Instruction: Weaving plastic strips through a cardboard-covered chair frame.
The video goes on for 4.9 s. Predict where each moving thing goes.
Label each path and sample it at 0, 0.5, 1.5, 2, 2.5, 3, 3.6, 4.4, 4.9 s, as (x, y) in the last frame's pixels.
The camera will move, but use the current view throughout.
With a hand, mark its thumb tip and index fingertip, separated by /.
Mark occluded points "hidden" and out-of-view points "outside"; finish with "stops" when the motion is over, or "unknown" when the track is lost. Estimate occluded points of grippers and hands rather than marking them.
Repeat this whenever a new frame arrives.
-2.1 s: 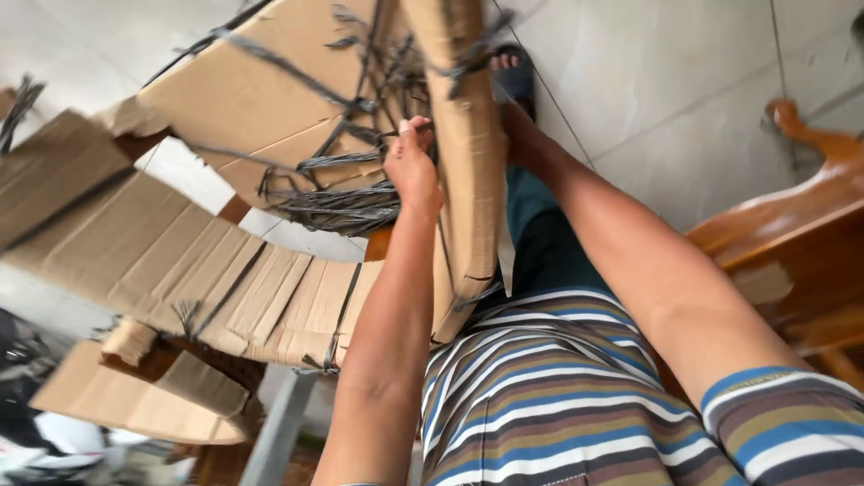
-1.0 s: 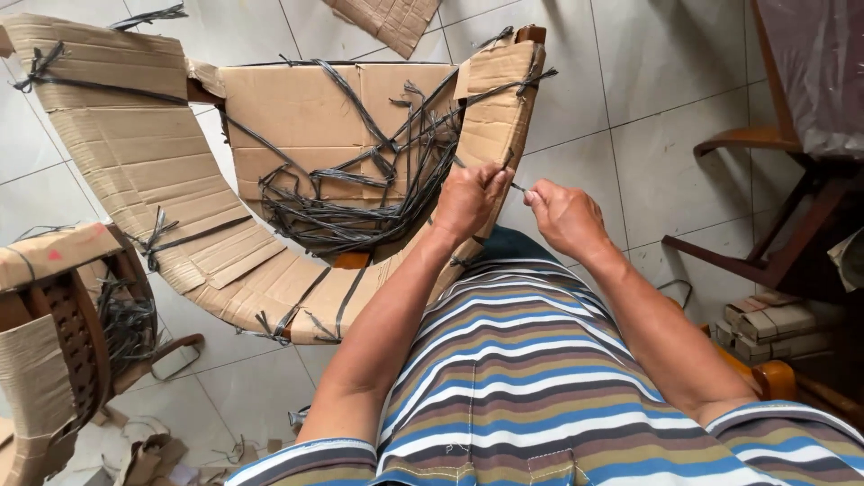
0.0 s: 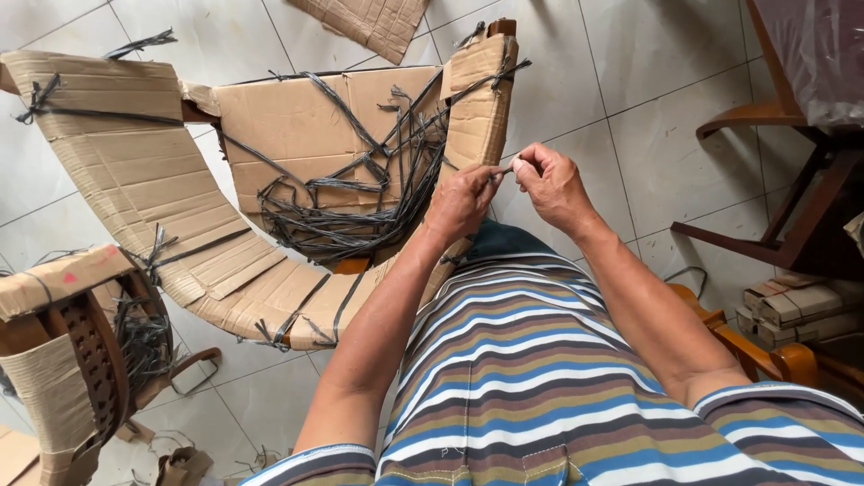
dark gray plastic strip: (502, 170) (504, 170) (471, 167) (475, 177) (479, 172) (500, 180) (488, 172) (479, 167) (482, 158)
left hand: (498, 179)/(499, 180) (485, 170)/(485, 170) (470, 154)/(468, 171) (469, 162)/(465, 171) (479, 181)/(479, 189) (478, 171)/(480, 183) (494, 179)/(496, 172) (487, 166)/(489, 163) (484, 180)/(472, 150)
right hand: (512, 163)/(510, 170) (535, 165)/(531, 168) (479, 178)/(475, 169) (481, 179)/(478, 182) (490, 172)/(485, 174) (533, 183)/(531, 193) (507, 144)/(495, 149) (491, 172)/(492, 174) (489, 167)/(490, 164)

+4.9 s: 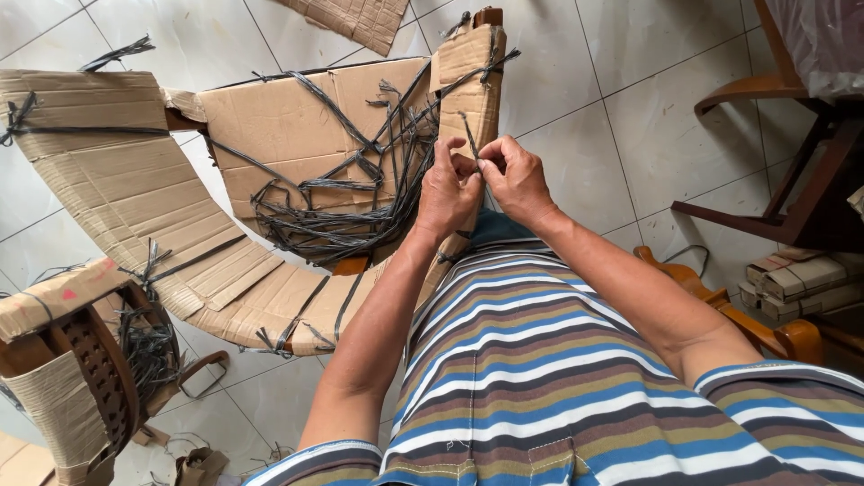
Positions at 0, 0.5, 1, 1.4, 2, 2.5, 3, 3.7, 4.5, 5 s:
dark gray plastic strip: (474, 151) (473, 162) (477, 168) (476, 167) (478, 167) (478, 156) stops
dark gray plastic strip: hidden hidden hidden hidden hidden hidden hidden hidden (385, 156) (345, 157)
left hand: (477, 175)/(463, 145) (473, 177)/(463, 142) (467, 170)/(468, 153) (478, 176)/(473, 172) (464, 177)/(460, 178) (369, 239)/(368, 236) (332, 296)/(328, 303) (314, 300)/(313, 303) (302, 299)/(299, 299) (311, 301)/(307, 300)
right hand: (481, 161)/(483, 158) (478, 168)/(471, 157) (482, 169)/(479, 172) (481, 166)/(478, 169) (489, 160)/(491, 162) (551, 154)/(549, 156) (500, 127)/(499, 123) (373, 183)/(376, 179) (391, 155)/(383, 147) (352, 159)/(348, 153)

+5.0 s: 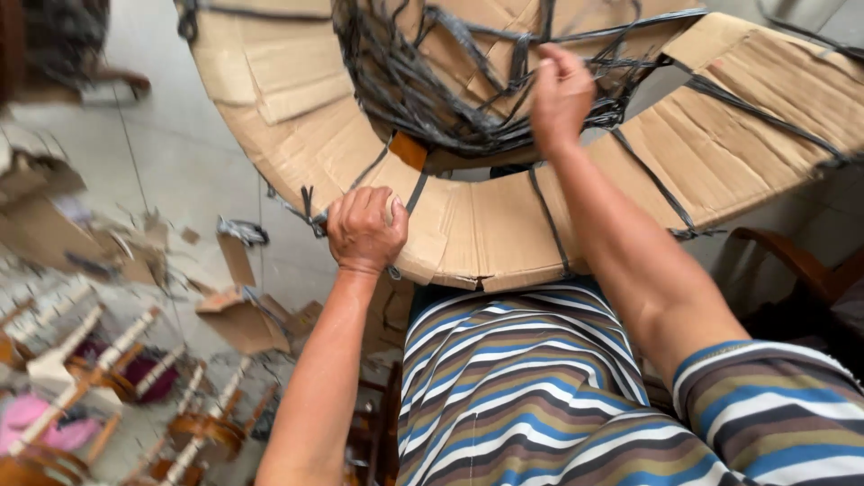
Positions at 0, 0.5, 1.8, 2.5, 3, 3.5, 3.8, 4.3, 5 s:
dark gray plastic strip: (543, 57) (373, 236) (475, 330) (480, 275) (511, 230) (478, 179) (478, 155) (482, 154) (522, 294)
left hand: (392, 205)/(388, 200) (393, 212)/(387, 215) (479, 352)/(470, 352) (491, 256)/(483, 262) (548, 275)/(533, 255) (492, 186)/(478, 175) (496, 176)/(481, 189) (495, 170)/(492, 178) (520, 302)/(516, 301)
right hand: (552, 70)/(548, 53) (402, 256)/(402, 233) (462, 378)/(500, 347) (510, 367)/(499, 362) (519, 288)/(515, 280) (496, 219)/(485, 222) (477, 222)/(470, 226) (483, 237)/(478, 240) (509, 324)/(499, 315)

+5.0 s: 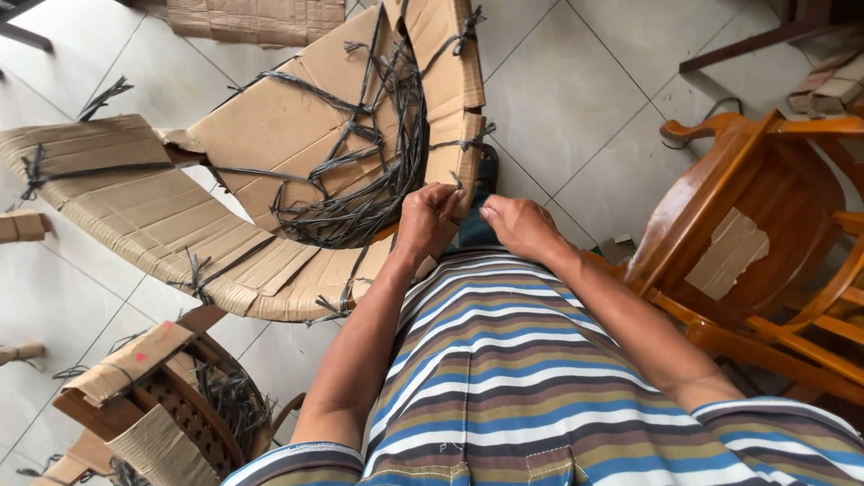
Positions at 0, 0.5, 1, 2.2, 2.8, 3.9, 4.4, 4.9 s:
dark gray plastic strip: (459, 189) (464, 197) (464, 191) (462, 208) (457, 197) (453, 210) stops
left hand: (460, 192)/(460, 196) (473, 211)/(475, 209) (464, 196)/(458, 205) (466, 222)/(456, 211) (442, 205)/(436, 209) (433, 221)/(430, 225) (429, 211)/(424, 212) (429, 208)/(429, 210)
right hand: (485, 211)/(483, 218) (474, 200)/(478, 206) (470, 188)/(469, 173) (462, 204)/(456, 205) (479, 195)/(477, 198) (481, 210)/(483, 222) (494, 204)/(492, 217) (492, 206)/(497, 220)

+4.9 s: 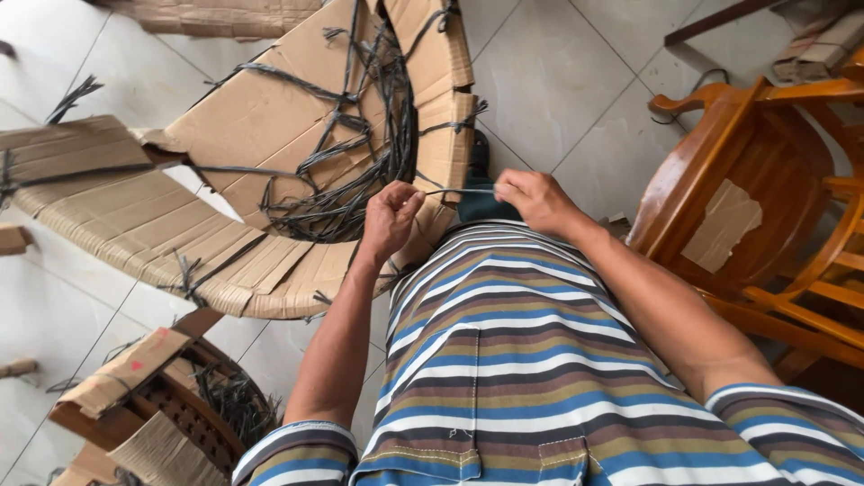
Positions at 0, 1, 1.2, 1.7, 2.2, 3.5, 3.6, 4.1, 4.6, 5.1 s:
dark gray plastic strip: (447, 190) (450, 174) (449, 170) (445, 170) (443, 167) (448, 181) (448, 180) (449, 176) (452, 186) (450, 180)
left hand: (424, 193)/(424, 195) (463, 183)/(464, 184) (463, 182)/(462, 184) (453, 174)/(451, 179) (447, 183)/(438, 162) (446, 190)/(446, 184) (451, 189)/(447, 182) (449, 187)/(445, 189) (430, 201)/(424, 201) (382, 262)/(374, 263)
right hand: (489, 187)/(495, 201) (466, 156)/(456, 155) (459, 171)/(449, 165) (459, 178)/(455, 179) (451, 175)/(452, 174) (455, 177)/(453, 183) (455, 177)/(453, 183) (453, 180)/(450, 180) (480, 177)/(480, 178) (536, 229)/(543, 226)

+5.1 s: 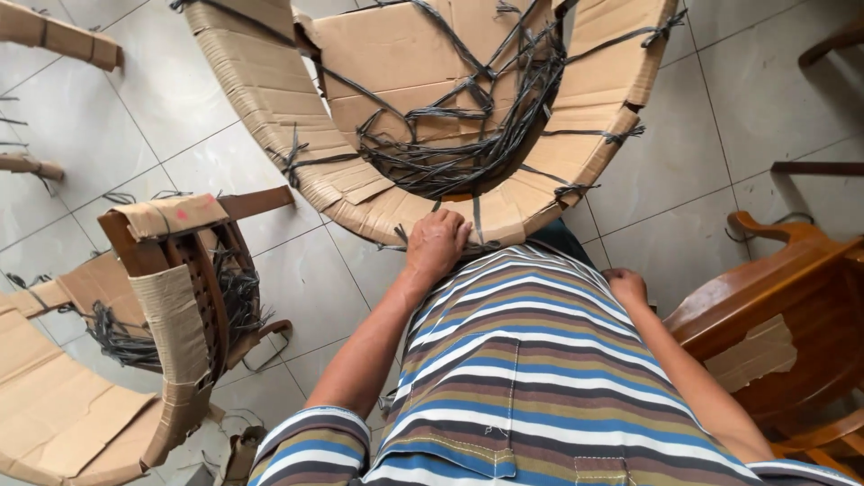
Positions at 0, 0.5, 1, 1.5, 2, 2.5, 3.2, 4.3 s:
left hand: (472, 225)/(461, 223) (466, 274)/(467, 254) (429, 385)/(439, 350) (481, 309)/(477, 292) (427, 287)/(425, 282) (316, 314)/(322, 309) (286, 116)/(255, 116) (274, 106)/(237, 103)
right hand: (600, 270)/(604, 271) (593, 257)/(598, 259) (566, 249)/(566, 256) (572, 262)/(574, 260) (561, 257)/(562, 258) (533, 238)/(528, 233) (521, 253)/(508, 258) (381, 111)/(366, 105)

